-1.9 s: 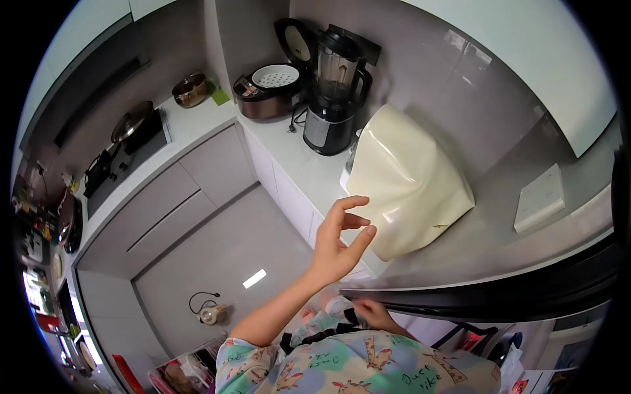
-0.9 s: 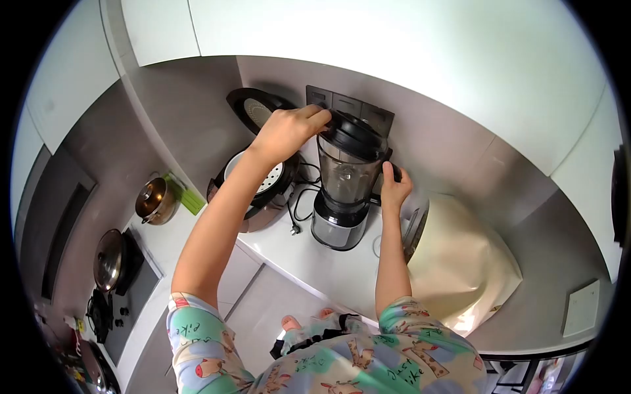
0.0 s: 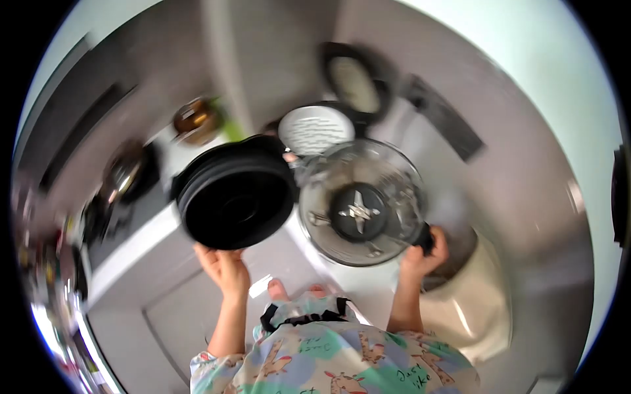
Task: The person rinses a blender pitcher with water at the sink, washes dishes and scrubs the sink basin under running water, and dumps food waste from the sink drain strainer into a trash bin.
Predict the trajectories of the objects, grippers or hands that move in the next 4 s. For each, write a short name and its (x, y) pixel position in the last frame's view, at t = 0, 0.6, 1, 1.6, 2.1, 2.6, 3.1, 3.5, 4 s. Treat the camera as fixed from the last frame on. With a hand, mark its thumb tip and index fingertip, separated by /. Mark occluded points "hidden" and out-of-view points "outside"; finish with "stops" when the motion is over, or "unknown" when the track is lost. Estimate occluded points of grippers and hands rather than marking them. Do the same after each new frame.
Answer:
clear blender pitcher with black handle: (362, 204) (134, 302) (90, 315) (68, 326) (66, 341) (70, 350) hidden hidden hidden
black round blender lid: (237, 195) (110, 329) (95, 365) outside outside stops
left hand: (217, 241)/(212, 228) (119, 353)/(120, 350) (103, 378)/(103, 376) outside outside unknown
right hand: (407, 243)/(422, 231) (137, 293)/(147, 286) (82, 300)/(83, 296) (59, 316)/(60, 312) (58, 331)/(59, 332) (58, 334)/(62, 334) unknown

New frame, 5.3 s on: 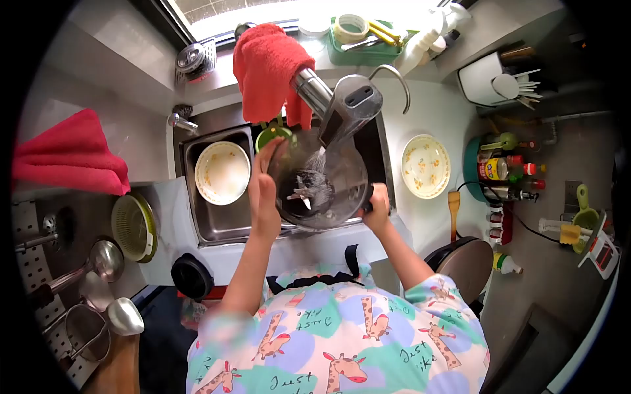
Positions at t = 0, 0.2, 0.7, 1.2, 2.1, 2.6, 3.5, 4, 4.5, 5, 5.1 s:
clear blender pitcher with black handle: (317, 183) (311, 167) (306, 169) (339, 183) (336, 177) (317, 176) (344, 155) (342, 169) (328, 169) (333, 159) (337, 166)
left hand: (258, 178)/(275, 139) (261, 154)/(266, 122) (312, 138)/(325, 151) (350, 150)/(359, 154) (311, 194)/(306, 184) (313, 143)/(306, 124) (317, 128)/(328, 103) (319, 131)/(319, 115) (297, 131)/(298, 118) (312, 117)/(316, 100) (318, 119)/(319, 102)
right hand: (367, 194)/(357, 203) (364, 184)/(353, 198) (346, 188)/(353, 205) (362, 186)/(362, 198) (373, 194)/(372, 211) (365, 194)/(365, 214) (387, 185)/(371, 200) (379, 201)/(375, 209) (369, 196)/(367, 206) (366, 190)/(363, 200) (367, 197)/(366, 205)

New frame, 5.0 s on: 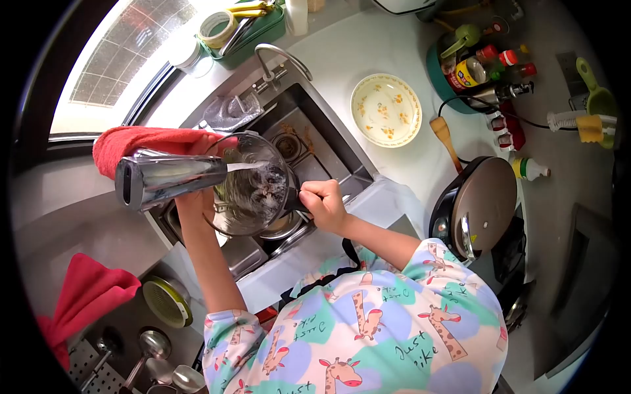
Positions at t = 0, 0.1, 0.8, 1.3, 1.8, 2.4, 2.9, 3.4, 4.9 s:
clear blender pitcher with black handle: (250, 185) (257, 190) (350, 200) (355, 190) (373, 193) (437, 190) (437, 185) (427, 184) (427, 184)
steel basin with red outside: (268, 216) (268, 216) (268, 216) (268, 216) (268, 216) (268, 216) (268, 216) (269, 202) (281, 193)
small glass bowl: (268, 213) (268, 213) (268, 213) (268, 213) (268, 213) (268, 213) (268, 213) (268, 213) (275, 181)
bunch of white chopsticks: (299, 207) (299, 207) (299, 207) (299, 207) (299, 207) (299, 207) (299, 207) (299, 207) (302, 193)
left hand: (202, 165)/(202, 141) (204, 166)/(204, 142) (292, 180)/(323, 171) (300, 178)/(331, 165) (301, 181)/(329, 154) (418, 164)/(434, 149) (382, 188)/(388, 167) (232, 276)/(237, 267) (284, 201)/(285, 201)
right hand: (302, 196)/(309, 203) (305, 204)/(313, 208) (318, 169)/(319, 183) (309, 147)/(312, 165) (425, 206)/(411, 229) (457, 236)/(440, 238) (454, 243)/(462, 235) (297, 179)/(304, 181) (306, 185)/(311, 185)

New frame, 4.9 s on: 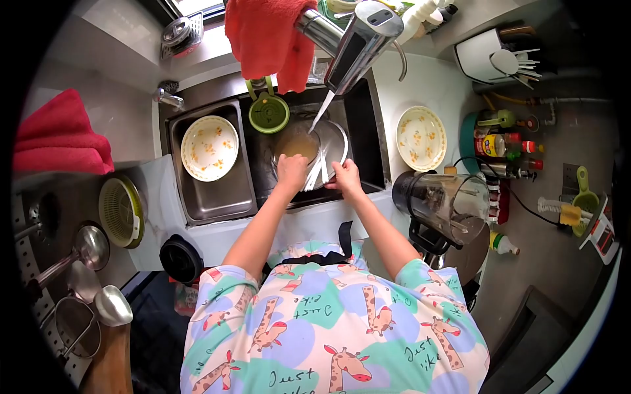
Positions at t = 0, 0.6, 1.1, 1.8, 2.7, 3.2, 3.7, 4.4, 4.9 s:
steel basin with red outside: (312, 156) (328, 156) (341, 150) (345, 154) (347, 155) (346, 155) (345, 154) (327, 152) (309, 154)
small glass bowl: (298, 148) (314, 152) (321, 144) hidden hidden hidden hidden (309, 145) (288, 151)
bunch of white chopsticks: (317, 170) (322, 175) (324, 175) (328, 175) (330, 174) (328, 173) (328, 175) (329, 183) (324, 184)
left hand: (304, 167)/(304, 167) (316, 170)/(315, 168) (326, 168)/(327, 163) (328, 173)/(332, 166) (332, 174)/(335, 166) (331, 174)/(334, 167) (328, 174)/(333, 166) (277, 172)/(263, 161) (272, 187)/(269, 173)
right hand: (333, 162)/(335, 165) (333, 155)/(338, 162) (331, 147)/(341, 152) (334, 148)/(345, 154) (338, 148)/(348, 154) (334, 147)/(344, 153) (334, 147)/(343, 154) (367, 167)/(369, 164) (355, 155)/(357, 154)

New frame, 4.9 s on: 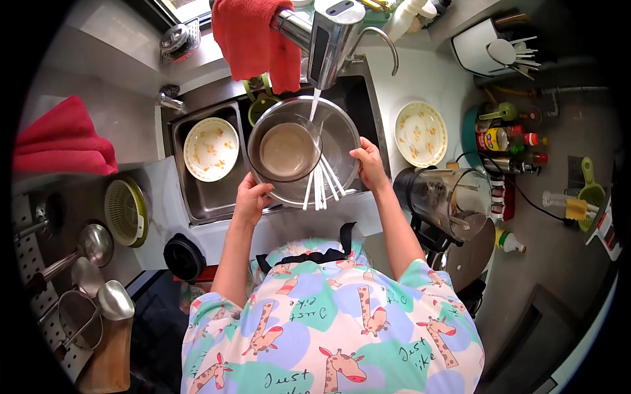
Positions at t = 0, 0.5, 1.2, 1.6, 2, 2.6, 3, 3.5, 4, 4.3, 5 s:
chrome swivel faucet: (298, 29) (298, 28) (210, 79) stops
steel basin with red outside: (305, 152) (291, 145) (241, 152) (233, 158) (232, 162) (231, 167) (231, 170) (232, 170) (232, 170) stops
small glass bowl: (286, 150) (269, 146) (223, 160) (218, 163) (216, 166) (216, 171) (215, 173) (216, 172) stops
bunch of white chopsticks: (322, 181) (313, 172) (265, 173) (255, 174) (254, 178) (251, 185) stops
left hand: (270, 185)/(266, 172) (260, 185)/(254, 170) (227, 198)/(217, 182) (220, 203)/(212, 186) (218, 205)/(212, 191) stops
right hand: (351, 152)/(353, 151) (371, 37)/(362, 11) (378, 100)/(370, 97) (342, 139)/(341, 133) (333, 137)/(339, 133) (318, 130)/(324, 114) (313, 132)/(326, 111) (315, 122)/(315, 108) (331, 125)/(343, 112) (328, 155)/(349, 143) (301, 162)/(303, 145)

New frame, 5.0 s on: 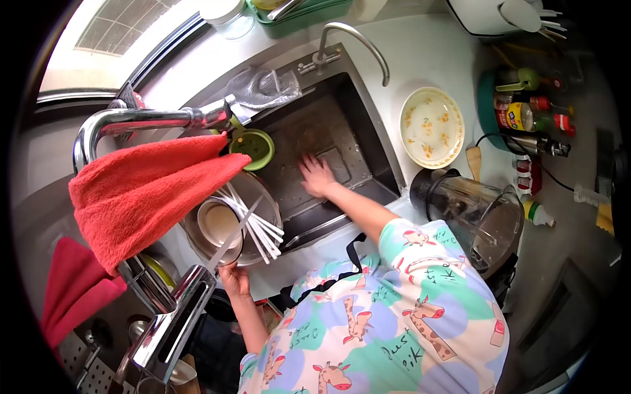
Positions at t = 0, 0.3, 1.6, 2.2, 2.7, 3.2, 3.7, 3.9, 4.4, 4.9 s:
right hand: (303, 183)/(300, 163) (309, 208)/(298, 213) (292, 154)/(304, 138) (289, 153)/(306, 130) (287, 148)/(299, 137) (290, 147)/(299, 135) (286, 143)/(301, 131) (286, 144)/(301, 133) (287, 141)/(301, 128) (287, 140)/(301, 134)

